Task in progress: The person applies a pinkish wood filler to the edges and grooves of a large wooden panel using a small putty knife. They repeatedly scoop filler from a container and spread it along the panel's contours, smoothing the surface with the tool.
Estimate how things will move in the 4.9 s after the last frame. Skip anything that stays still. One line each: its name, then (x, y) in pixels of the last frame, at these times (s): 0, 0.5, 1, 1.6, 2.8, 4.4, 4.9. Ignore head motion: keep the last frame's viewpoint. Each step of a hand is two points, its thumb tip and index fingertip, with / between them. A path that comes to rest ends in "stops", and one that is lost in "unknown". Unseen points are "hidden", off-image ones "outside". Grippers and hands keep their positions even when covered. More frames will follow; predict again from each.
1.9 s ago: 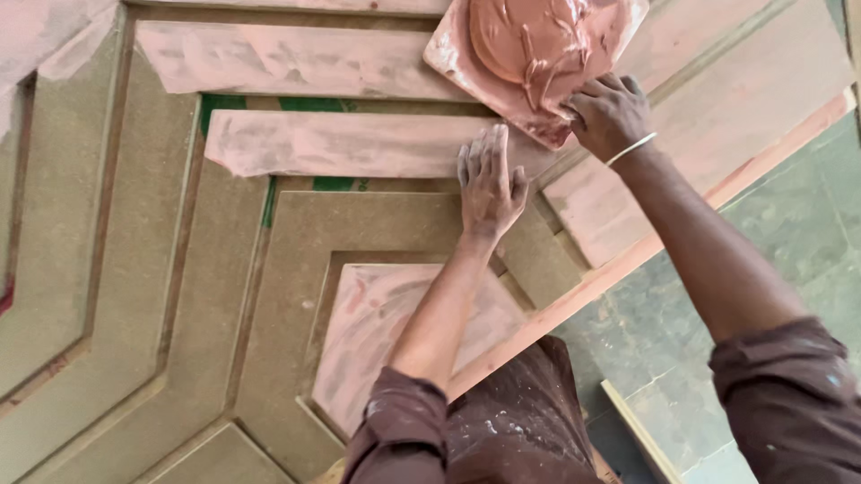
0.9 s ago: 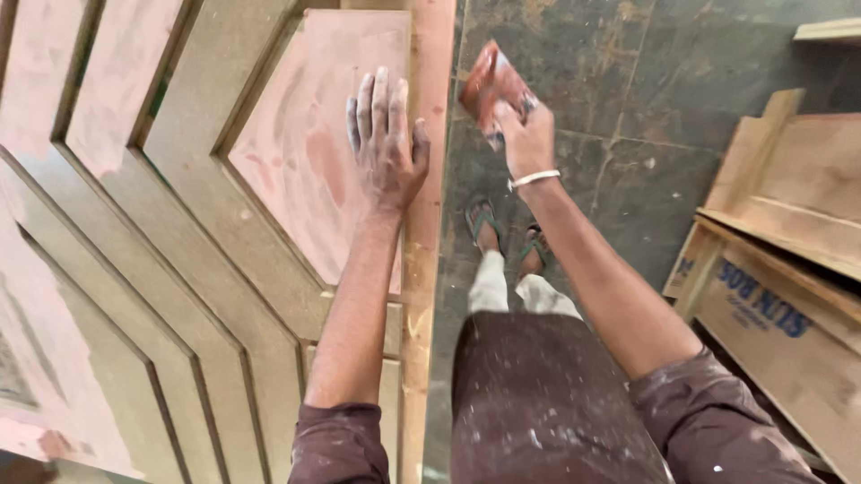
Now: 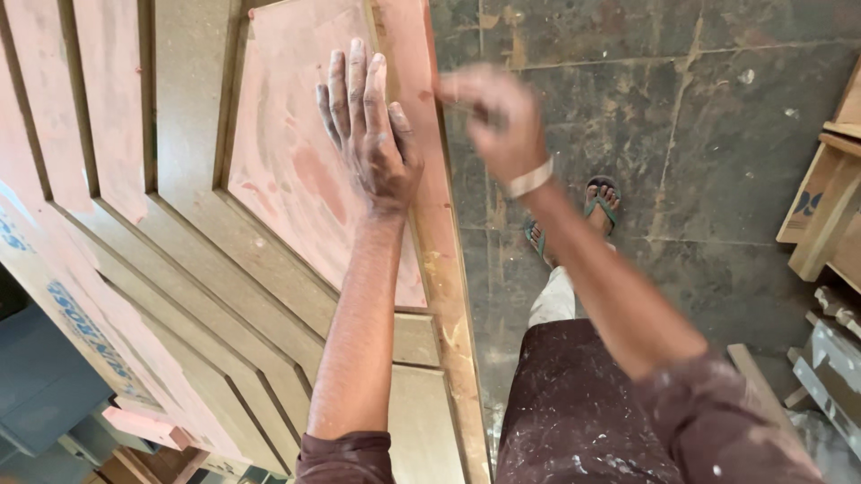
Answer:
small flat metal putty knife: (464, 100) (458, 172) (470, 189) (474, 253) (493, 244) (507, 385) (490, 347)
left hand: (392, 100)/(375, 56) (388, 101)/(374, 56) (388, 97)/(372, 65) (419, 270)/(402, 240) (440, 294)/(417, 265) (420, 287)/(404, 269) (460, 422)/(445, 403)
right hand: (478, 119)/(445, 88) (468, 176)/(453, 155) (485, 199)/(459, 180) (484, 259)/(465, 233) (505, 260)/(497, 241) (515, 398)/(507, 381) (503, 353)/(497, 342)

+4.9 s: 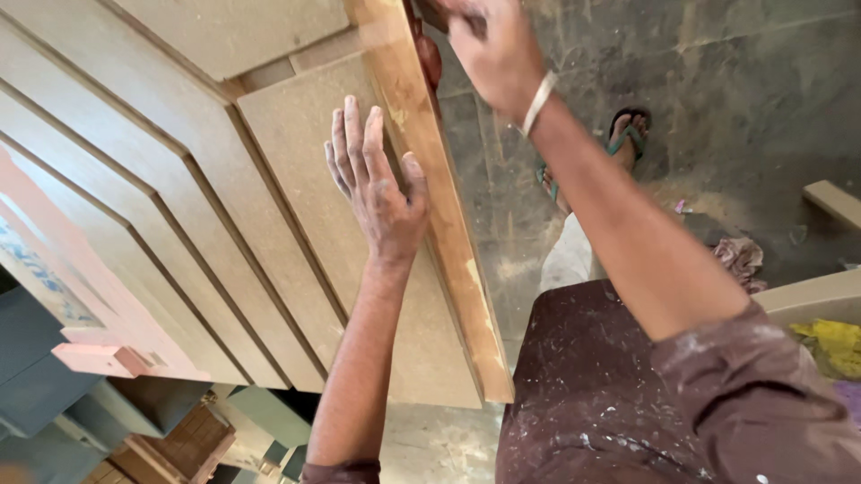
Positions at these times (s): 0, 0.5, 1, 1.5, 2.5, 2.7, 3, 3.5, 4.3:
small flat metal putty knife: (436, 13) (488, 155) (451, 102) (505, 222) (519, 299) (498, 309) (502, 256) (536, 381) (531, 416)
left hand: (406, 158)/(372, 112) (413, 175)/(383, 130) (415, 173)/(383, 126) (412, 173)/(379, 130) (412, 186)/(385, 155) (457, 280)/(436, 255) (459, 303)/(447, 276) (455, 295)/(442, 271) (447, 276)/(421, 256)
right hand: (458, 19)/(446, 2) (502, 178)/(481, 145) (480, 123)/(455, 93) (513, 240)/(502, 212) (534, 316)/(521, 293) (509, 323)/(497, 305) (517, 270)/(505, 253) (546, 392)/(528, 376) (537, 418)/(523, 406)

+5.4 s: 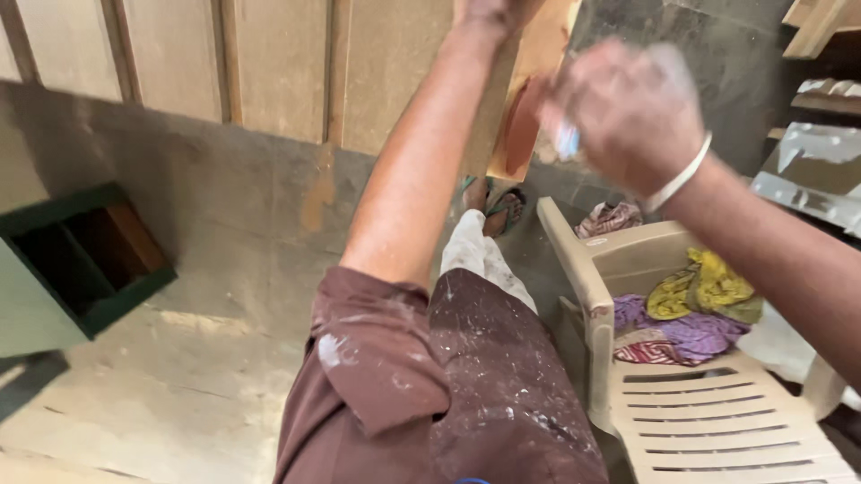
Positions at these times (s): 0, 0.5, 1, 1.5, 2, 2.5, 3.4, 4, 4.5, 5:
small flat metal putty knife: (554, 118) (559, 82) outside (554, 160) outside (560, 69) outside hidden hidden hidden
right hand: (554, 117)/(568, 93) (562, 87)/(554, 66) outside (564, 115)/(543, 108) outside (577, 64)/(550, 44) outside unknown

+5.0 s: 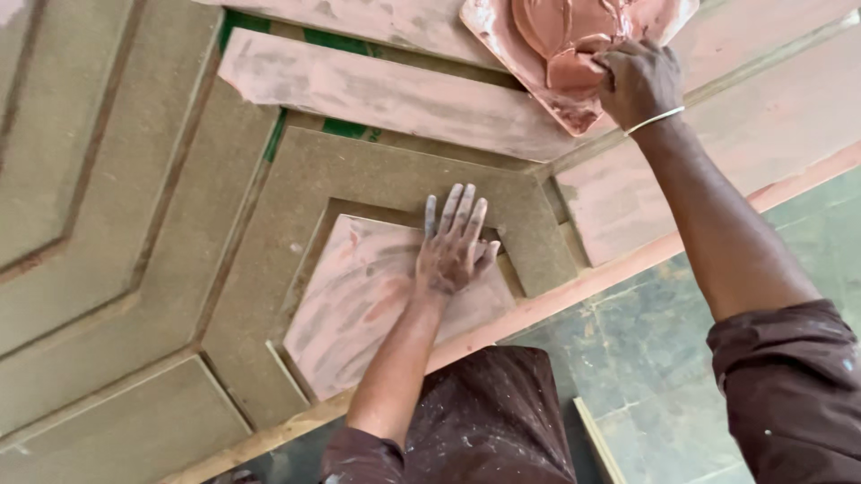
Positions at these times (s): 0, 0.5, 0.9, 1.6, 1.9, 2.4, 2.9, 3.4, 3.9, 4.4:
small flat metal putty knife: (581, 71) (523, 332) (392, 401) (373, 394) (312, 448) (337, 435) (238, 481) (235, 483) (216, 475) outside
left hand: (495, 242)/(480, 196) (468, 262)/(466, 227) (309, 345)/(308, 316) (286, 363)/(277, 331) (282, 368)/(276, 335) (283, 368)/(277, 337) (278, 361)/(282, 342) (197, 413)/(200, 380) (191, 413)/(194, 384) (144, 436)/(141, 410)
right hand: (607, 72)/(599, 66) (536, 342)/(510, 323) (400, 414)/(384, 398) (370, 403)/(375, 400) (315, 453)/(304, 442) (342, 447)/(339, 432) (229, 476)/(233, 468) (245, 482)/(231, 463) outside/(215, 467) outside

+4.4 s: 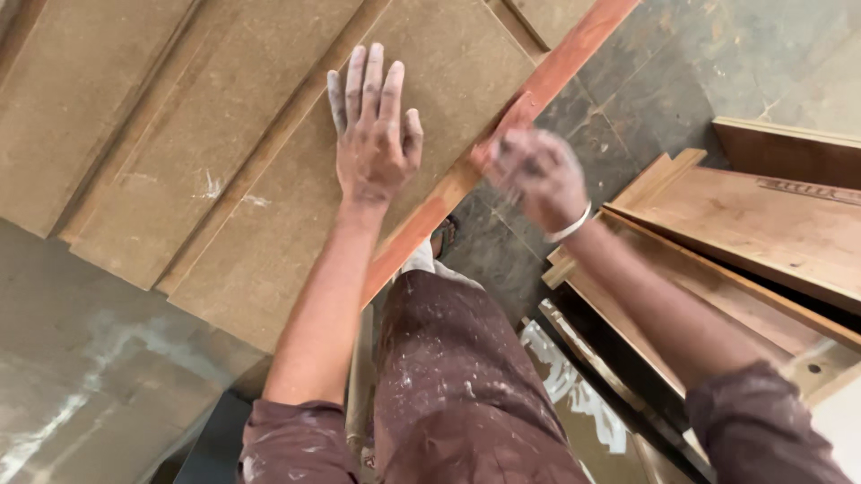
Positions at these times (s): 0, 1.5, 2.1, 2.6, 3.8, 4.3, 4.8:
small flat metal putty knife: (498, 161) (517, 124) (507, 168) (482, 169) (407, 245) (327, 366) (360, 333)
left hand: (408, 109)/(394, 63) (415, 113)/(398, 65) (416, 111)/(397, 62) (412, 112)/(392, 74) (348, 191)/(339, 151) (346, 193)/(336, 154) (349, 193)/(343, 157)
right hand: (511, 186)/(487, 163) (532, 141)/(510, 120) (526, 177)/(500, 165) (489, 177)/(475, 162) (410, 258)/(398, 234) (347, 380)/(319, 354) (377, 344)/(345, 327)

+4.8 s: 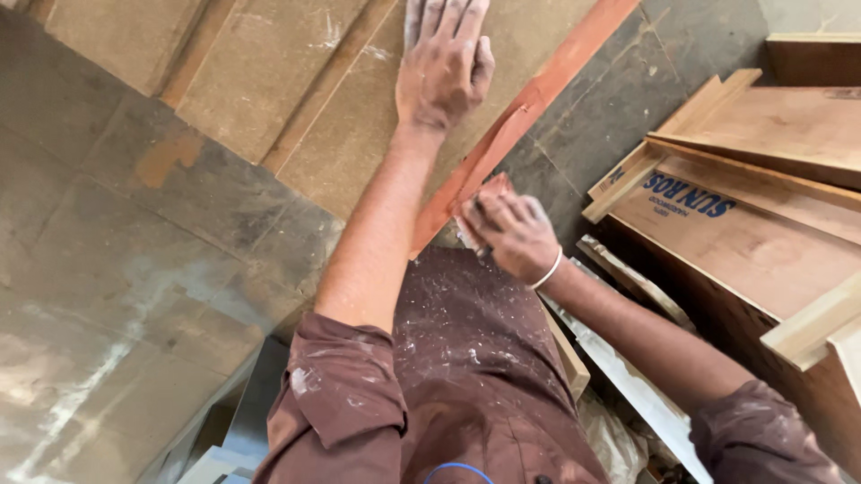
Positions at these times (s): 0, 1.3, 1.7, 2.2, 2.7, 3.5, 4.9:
small flat metal putty knife: (479, 212) outside outside outside outside hidden outside
left hand: (483, 42)/outside outside outside outside outside outside outside
right hand: (496, 225)/(464, 206) outside outside outside outside unknown

